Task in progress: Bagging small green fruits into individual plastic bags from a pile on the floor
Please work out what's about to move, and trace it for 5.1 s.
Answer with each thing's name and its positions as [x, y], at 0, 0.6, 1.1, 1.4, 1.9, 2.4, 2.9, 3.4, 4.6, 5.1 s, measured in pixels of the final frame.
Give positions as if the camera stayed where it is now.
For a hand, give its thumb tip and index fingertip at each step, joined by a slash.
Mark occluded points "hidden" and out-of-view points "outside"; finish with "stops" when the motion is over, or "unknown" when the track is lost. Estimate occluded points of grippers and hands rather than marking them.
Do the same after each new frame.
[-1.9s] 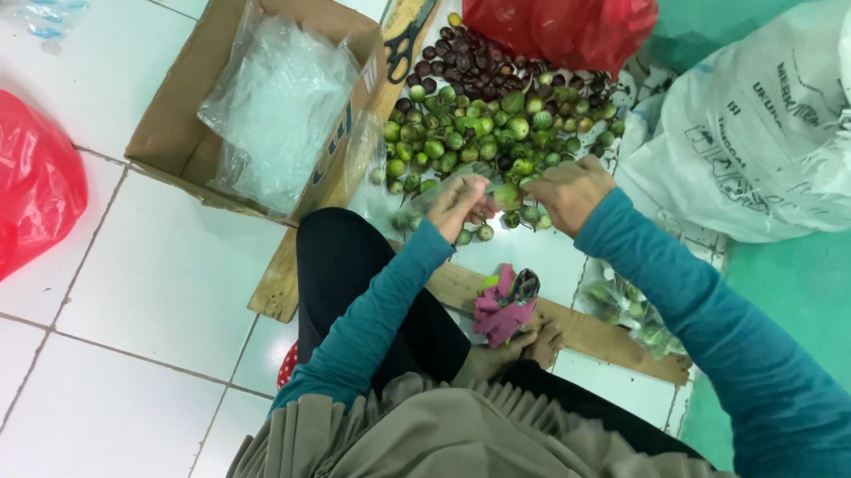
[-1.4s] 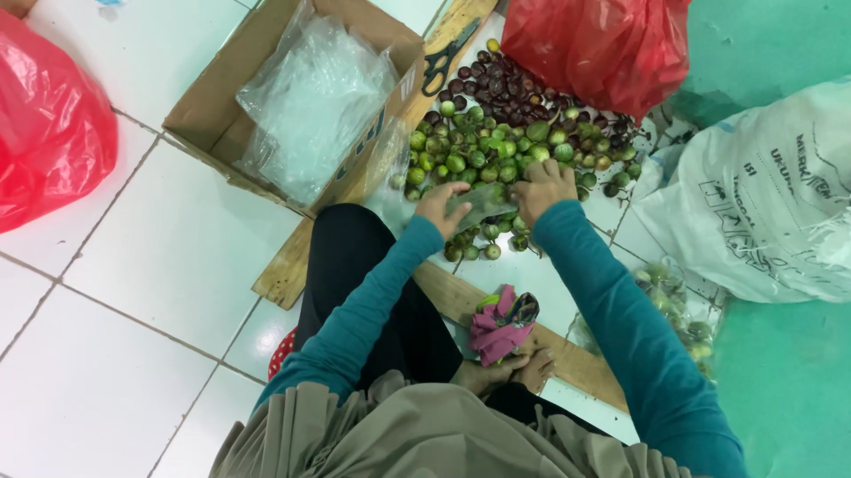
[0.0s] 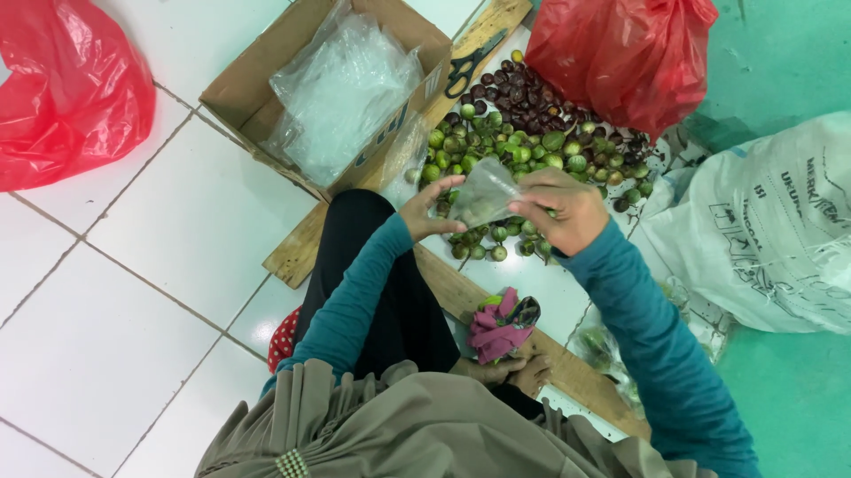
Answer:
small clear plastic bag of green fruits: [481, 197] [504, 227] [491, 233] [496, 235] [490, 258] [480, 258] [479, 265] [476, 248] [460, 283] [463, 287]
left hand: [467, 223]/[464, 179] [500, 268]/[505, 222] [506, 252]/[512, 244] [505, 260]/[510, 253] [505, 287]/[507, 295] [494, 273]/[489, 285] [492, 274]/[490, 287] [478, 248]/[480, 261] [477, 259]/[478, 274] [478, 264]/[485, 273]
right hand: [511, 203]/[515, 202] [533, 203]/[535, 201] [498, 239]/[504, 232] [506, 241]/[528, 236] [514, 250]/[533, 243] [493, 255]/[497, 210] [513, 231]/[521, 188] [559, 182]/[561, 175] [499, 245]/[468, 223] [489, 282]/[492, 283]

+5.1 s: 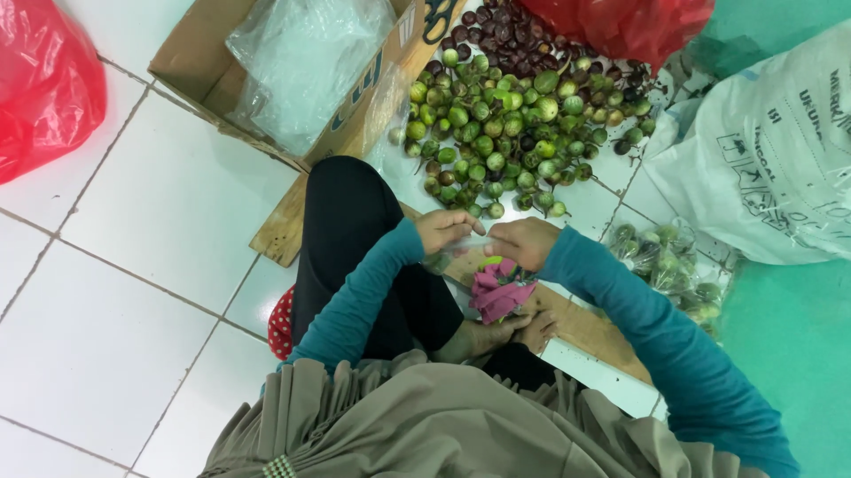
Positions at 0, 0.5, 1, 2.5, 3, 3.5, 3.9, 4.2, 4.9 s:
small clear plastic bag of green fruits: [459, 255] [467, 247] [467, 231] [469, 228] [490, 232] [514, 238] [577, 266] [699, 247] hidden
left hand: [473, 231]/[480, 239] [486, 227]/[489, 191] [470, 207]/[471, 202] [464, 211]/[466, 208] [473, 216]/[484, 200] [500, 243]/[510, 217] [563, 286]/[582, 245] [664, 298]/[685, 251] [613, 304]/[625, 279]
right hand: [485, 248]/[489, 248] [491, 204]/[488, 209] [465, 226]/[477, 206] [477, 216]/[467, 187] [487, 209]/[492, 202] [516, 223]/[512, 217] [587, 250]/[580, 245] [687, 252]/[683, 249] [643, 294]/[641, 286]

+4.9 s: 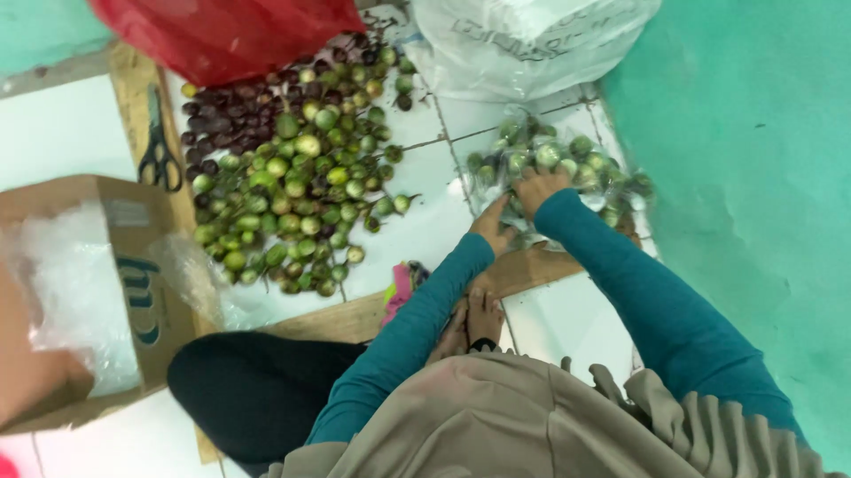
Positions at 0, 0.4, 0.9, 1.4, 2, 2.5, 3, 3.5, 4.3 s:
pink patterned cloth: [403, 288] [403, 288] [429, 290] [400, 279] [382, 272] [266, 270] [292, 259] [277, 296] [252, 292]
small round green fruit: hidden hidden hidden hidden [332, 194] [309, 220] [273, 261] [263, 294] [234, 292]
left hand: [511, 227]/[506, 195] [376, 261]/[371, 238] [297, 278]/[294, 263] [337, 214]/[338, 187] [334, 201]/[323, 184] [285, 255]/[284, 238] [276, 272]/[253, 253] [286, 286]/[241, 263] [247, 296]/[186, 270]
right hand: [525, 197]/[521, 190] [408, 246]/[399, 237] [425, 283]/[424, 267] [368, 293]/[366, 275] [388, 251]/[404, 253] [255, 270]/[272, 263] [307, 222]/[308, 209] [281, 247]/[278, 244] [276, 248]/[258, 238]

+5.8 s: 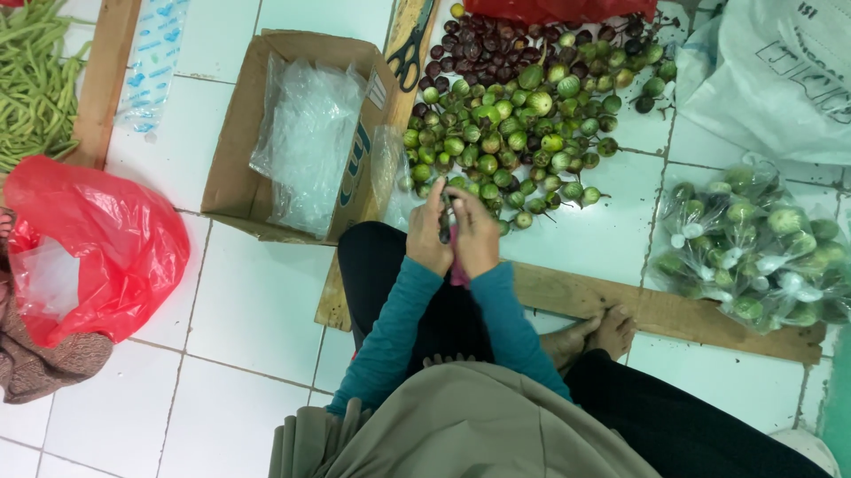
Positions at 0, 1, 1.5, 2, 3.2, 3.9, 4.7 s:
pink patterned cloth: [455, 239] [472, 249] [474, 255] [487, 247] [482, 266] [554, 251] [608, 258]
small clear plastic bag: [388, 169] [388, 169] [388, 161] [426, 189] [445, 224] [422, 212] [419, 185]
left hand: [457, 227]/[432, 180] [411, 170]/[405, 165] [392, 169]/[386, 171] [419, 191]/[414, 190] [454, 234]/[440, 209] [403, 217]/[397, 191] [394, 211]/[370, 189]
right hand: [468, 198]/[456, 186] [472, 200]/[472, 206] [474, 206]/[477, 216] [496, 194]/[497, 198] [457, 229]/[457, 221] [569, 214]/[573, 198] [568, 202]/[581, 184]

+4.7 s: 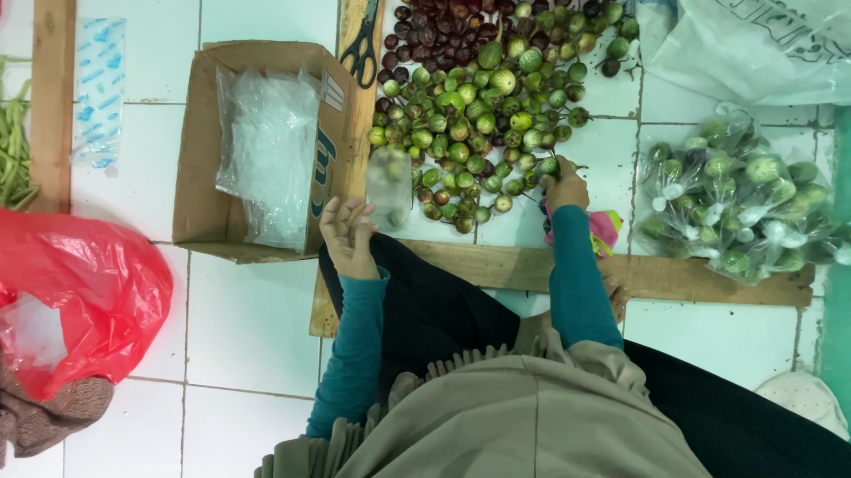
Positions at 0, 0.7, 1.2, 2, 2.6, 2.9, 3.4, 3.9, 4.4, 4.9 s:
pink patterned cloth: [592, 230] [458, 234] [441, 202] [424, 207] [440, 237] [421, 255] [431, 234] [435, 233] [432, 235] [414, 232]
small clear plastic bag: [388, 186] [401, 147] stops
small round pale green fruit: [549, 166] [429, 190] [419, 204] [400, 227] [415, 233] [412, 231] [407, 229] [424, 236] [423, 244] hidden
left hand: [365, 219]/[337, 199] [434, 200]/[417, 173] [430, 212]/[406, 194] [411, 226]/[393, 201] [425, 243]/[385, 202] [419, 244]/[398, 203] [416, 234]/[372, 201] [432, 243]/[373, 214] [437, 250]/[386, 210] [426, 211]/[408, 200]
right hand: [545, 179]/[556, 158] [431, 210]/[434, 173] [431, 195]/[436, 163] [408, 213]/[405, 182] [445, 193]/[442, 181] [410, 218]/[408, 204] [444, 194]/[440, 185] [442, 197]/[439, 190] [427, 215]/[431, 188] [417, 206]/[407, 191]

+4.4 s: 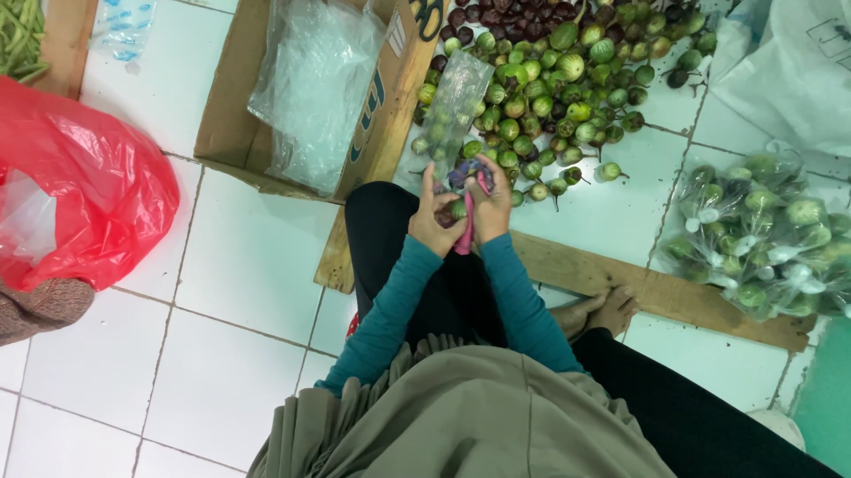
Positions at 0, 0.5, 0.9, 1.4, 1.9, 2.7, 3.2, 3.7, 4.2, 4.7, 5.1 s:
pink patterned cloth: [467, 202] [458, 196] [493, 162] [485, 168] [531, 185] [589, 136] [592, 170] [592, 186] [565, 211] [578, 221] [578, 221]
small round pale green fruit: [457, 208] hidden hidden hidden hidden [581, 52] [569, 125] [561, 169] [557, 180] [524, 140] [525, 87]
left hand: [470, 218]/[428, 165] [463, 177]/[446, 163] [471, 160]/[466, 147] [501, 146]/[488, 135] [539, 154]/[525, 138] [588, 83]/[587, 14] [600, 140]/[591, 85] [567, 178]/[560, 130] [566, 190]/[557, 137] [541, 146]/[522, 132] [487, 70]/[494, 58]
right hand: [466, 181]/[478, 154] [466, 166]/[460, 148] [476, 163]/[474, 137] [507, 150]/[512, 127] [572, 130]/[578, 110] outside [620, 87]/[604, 73] [615, 142]/[598, 146] [570, 165]/[563, 163] [543, 153]/[539, 126] [526, 90]/[527, 66]

